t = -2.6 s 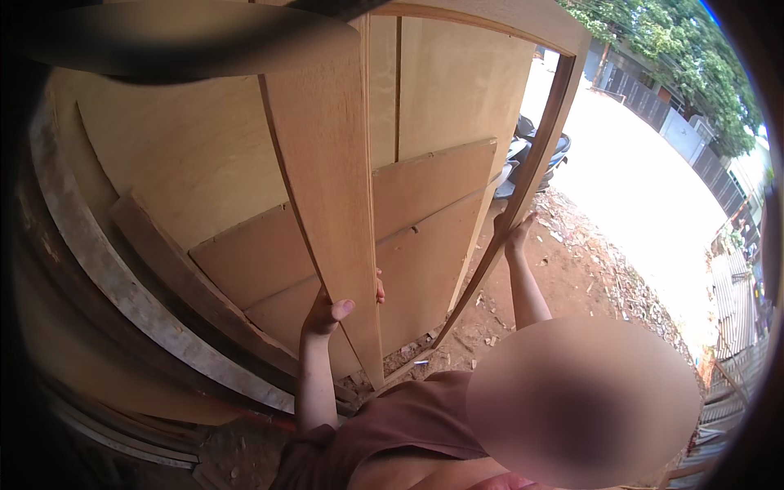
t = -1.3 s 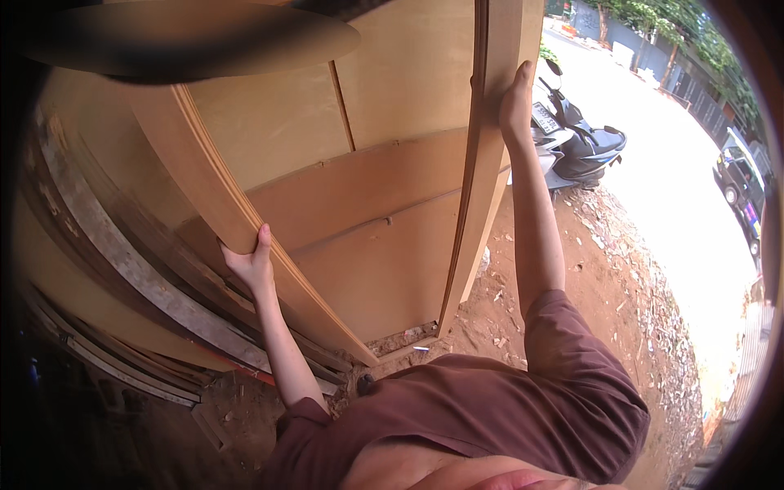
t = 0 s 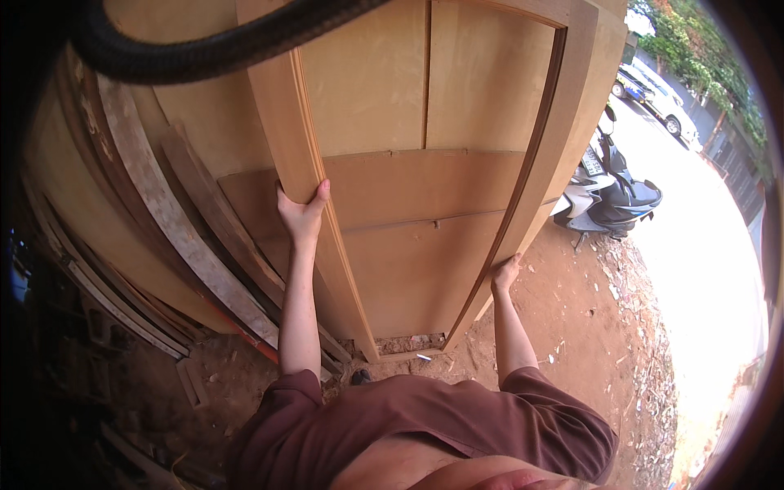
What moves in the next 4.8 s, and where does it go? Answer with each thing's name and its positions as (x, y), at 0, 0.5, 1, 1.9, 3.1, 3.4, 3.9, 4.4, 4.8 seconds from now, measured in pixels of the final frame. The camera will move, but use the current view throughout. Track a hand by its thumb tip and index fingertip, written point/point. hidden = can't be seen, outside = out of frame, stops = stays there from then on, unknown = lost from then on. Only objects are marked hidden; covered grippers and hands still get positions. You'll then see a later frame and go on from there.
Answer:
wooden door frame: (298, 159) (290, 166) (301, 159) (336, 157) (308, 176) (325, 205) (321, 148) (319, 144) (345, 152)
piece of brown sandpaper: (510, 261) (588, 35) (506, 15) (296, 34) (316, 130) (308, 92) (282, 50) (295, 138) (310, 206)
left hand: (326, 181)/(299, 172) (321, 190)/(292, 178) (333, 185)/(308, 180) (353, 186)/(329, 177) (316, 152)/(301, 111) (324, 105)/(290, 70) (307, 64)/(258, 42) outside (313, 205)/(313, 173)
right hand: (517, 256)/(503, 252) (598, 24)/(599, 18) outside (289, 43)/(270, 25) (322, 150)/(336, 133) (313, 160)/(337, 138) (310, 166)/(330, 159) (315, 170)/(333, 165) (336, 186)/(349, 180)

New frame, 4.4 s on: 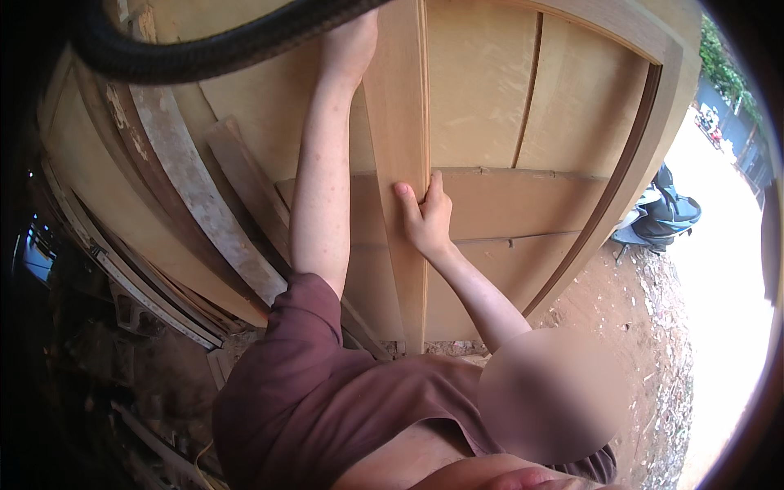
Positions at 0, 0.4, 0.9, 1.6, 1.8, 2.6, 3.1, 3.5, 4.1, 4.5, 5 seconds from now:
wooden door frame: (402, 153) (437, 167) (440, 223) (479, 204) (486, 191) (439, 216) (446, 231) (444, 218) (427, 210) (414, 242) (408, 205)
piece of brown sandpaper: (389, 150) (399, 227) (395, 67) (407, 323) (422, 281) (386, 177) (387, 171) (400, 117) (417, 50) (412, 141) (390, 170)
left hand: outside (406, 228)/(401, 188) (406, 63)/(395, 28) (417, 332)/(417, 302) (417, 301)/(422, 253) (362, 163)/(431, 138) (400, 198)/(397, 140) outside (466, 94)/(442, 34) (421, 164)/(416, 123) (425, 194)/(392, 162)
right hand: (399, 183)/(416, 177) (428, 206)/(437, 197) (441, 230)/(447, 214) (468, 259)/(467, 222) (482, 246)/(465, 219) (432, 306)/(434, 286) (429, 283)/(434, 265) (432, 266)/(437, 253) (426, 241)/(429, 240) (425, 232)/(435, 231) (369, 227)/(380, 175)

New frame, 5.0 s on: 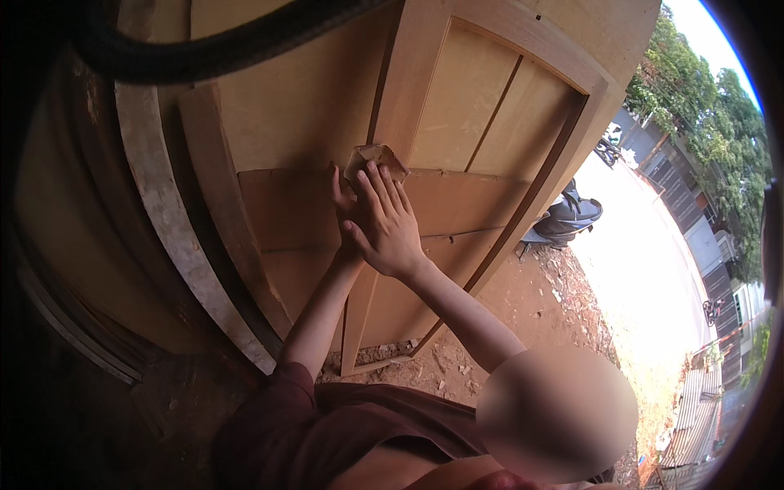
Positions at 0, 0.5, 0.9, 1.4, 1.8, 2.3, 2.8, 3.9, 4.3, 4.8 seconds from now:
wooden door frame: (377, 202) (390, 185) (389, 187) (332, 172) (306, 197) (303, 192) (286, 195) (354, 172) (390, 179) (420, 220)
piece of brown sandpaper: (375, 165) (416, 18) (522, 22) (596, 101) (518, 228) (563, 160) (535, 204) (488, 335) (476, 369) (457, 416)
left hand: (393, 192)/(364, 160) (402, 221)/(376, 202) (399, 224)/(375, 207) (372, 230)/(351, 214) (344, 228)/(316, 215) (344, 228)/(312, 216) (332, 231)/(302, 222) (361, 187)/(363, 174) (395, 210)/(404, 196) (425, 249)/(430, 235)
right hand: (348, 221)/(364, 170) (361, 84)/(404, 27) (471, 27)/outside (569, 107)/(595, 95) (497, 232)/(521, 227) (565, 159)/(550, 158) (535, 202)/(527, 203) (493, 332)/(489, 332) (487, 412)/(485, 412) (461, 413)/(456, 416)

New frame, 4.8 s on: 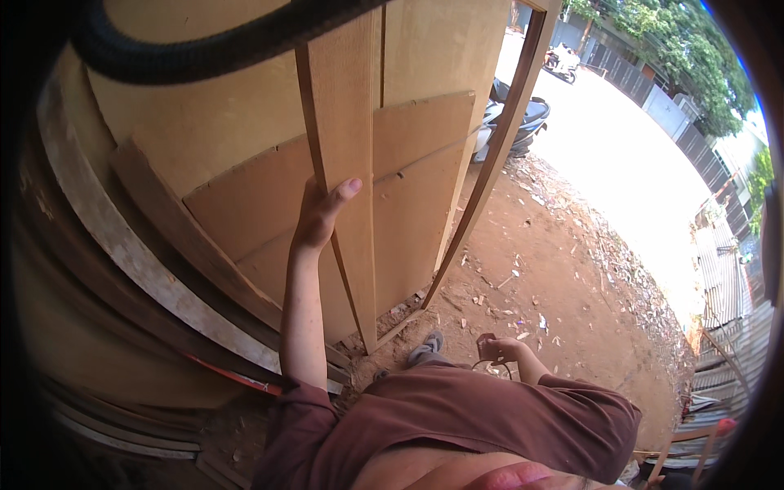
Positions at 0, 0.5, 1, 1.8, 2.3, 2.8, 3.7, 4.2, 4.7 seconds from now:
wooden door frame: (343, 159) (353, 159) (380, 171) (387, 156) (357, 139) (346, 149) (342, 141) (290, 142) (287, 149)
piece of brown sandpaper: (486, 344) (471, 363) (482, 339) outside outside hidden hidden hidden (527, 43)
left hand: (355, 181)/(361, 170) (366, 189)/(366, 182) (395, 209)/(403, 197) (400, 216)/(407, 202) (374, 200)/(382, 189) (363, 193)/(374, 183) (367, 206)/(377, 191) (345, 213)/(346, 179) (318, 190)/(319, 164)
right hand: (488, 339)/(486, 344) (470, 365)/(466, 366) (480, 343)/(482, 340) outside outside outside outside outside (534, 35)/(519, 36)

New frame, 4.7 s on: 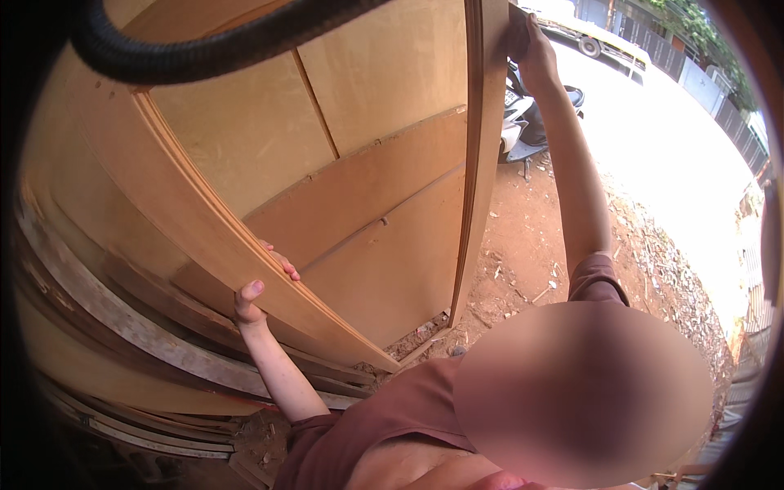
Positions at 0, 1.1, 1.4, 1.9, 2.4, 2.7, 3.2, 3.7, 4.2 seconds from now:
wooden door frame: (227, 245) (222, 242) (242, 244) (254, 259) (272, 268) (267, 260) (259, 252) (256, 255) (265, 278)
piece of brown sandpaper: (519, 32) (480, 126) hidden hidden hidden hidden hidden hidden hidden
left hand: (258, 285)/(268, 245) (239, 221)/(196, 226) (222, 187)/(165, 198) (445, 217)/(509, 233) (625, 343)/(659, 337) (603, 363)/(646, 343) (573, 388)/(633, 349) (579, 379)/(632, 313) (322, 224)/(223, 165)
right hand: (525, 19)/(507, 23) (482, 114)/(463, 119) (479, 193)/(462, 194) (477, 198)/(464, 198) (473, 193)/(462, 195) (470, 194)/(463, 193) (473, 194)/(460, 193) (470, 196)/(459, 195) (468, 195)/(453, 200)

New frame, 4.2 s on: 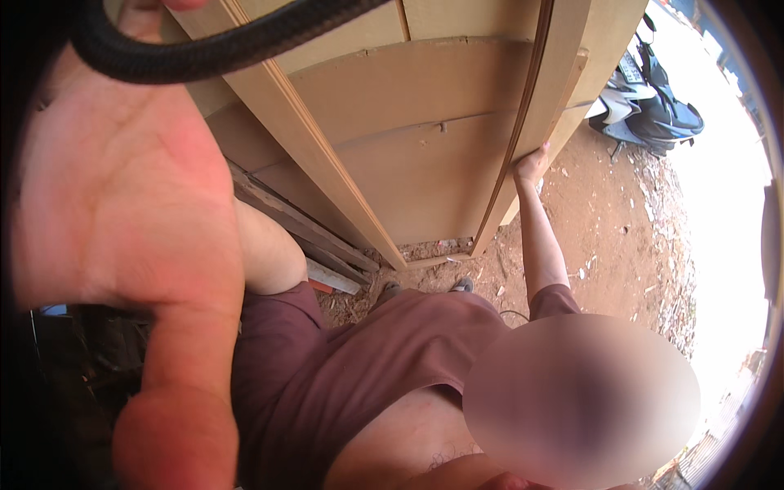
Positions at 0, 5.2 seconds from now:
wooden door frame: (300, 141) (274, 94)
left hand: (256, 140)/(174, 43) (283, 43)/(207, 38)

